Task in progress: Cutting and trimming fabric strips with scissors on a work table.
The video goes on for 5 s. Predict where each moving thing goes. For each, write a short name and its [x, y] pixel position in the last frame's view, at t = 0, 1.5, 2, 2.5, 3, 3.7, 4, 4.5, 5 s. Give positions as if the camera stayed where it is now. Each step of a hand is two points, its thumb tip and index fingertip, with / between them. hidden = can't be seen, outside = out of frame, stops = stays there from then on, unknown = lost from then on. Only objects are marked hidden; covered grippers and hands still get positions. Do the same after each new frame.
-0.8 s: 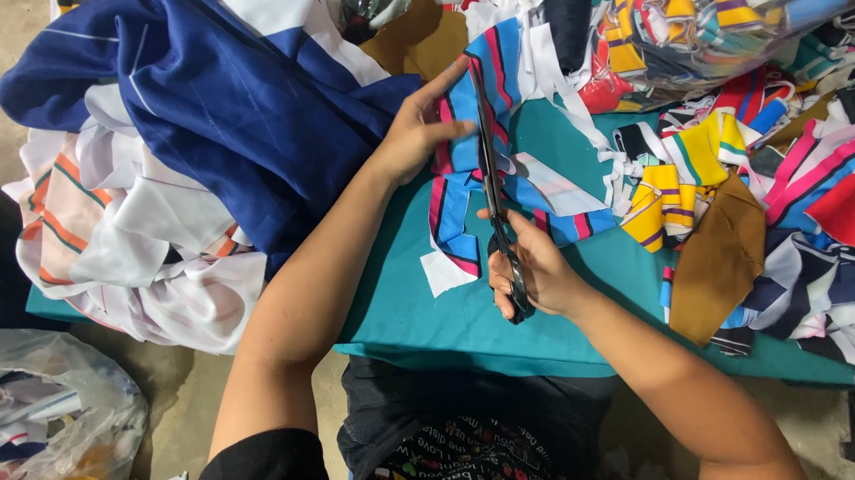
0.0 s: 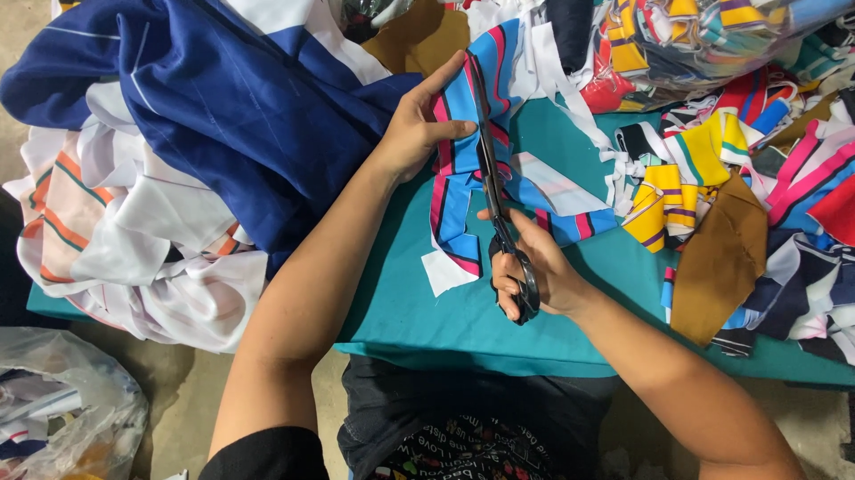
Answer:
left hand: [474, 129]/[464, 54] [474, 126]/[464, 57] [476, 133]/[468, 59] [473, 107]/[469, 59] [467, 120]/[464, 56] [470, 130]/[465, 56] [468, 122]/[466, 56] [469, 122]/[468, 54] [472, 129]/[467, 54]

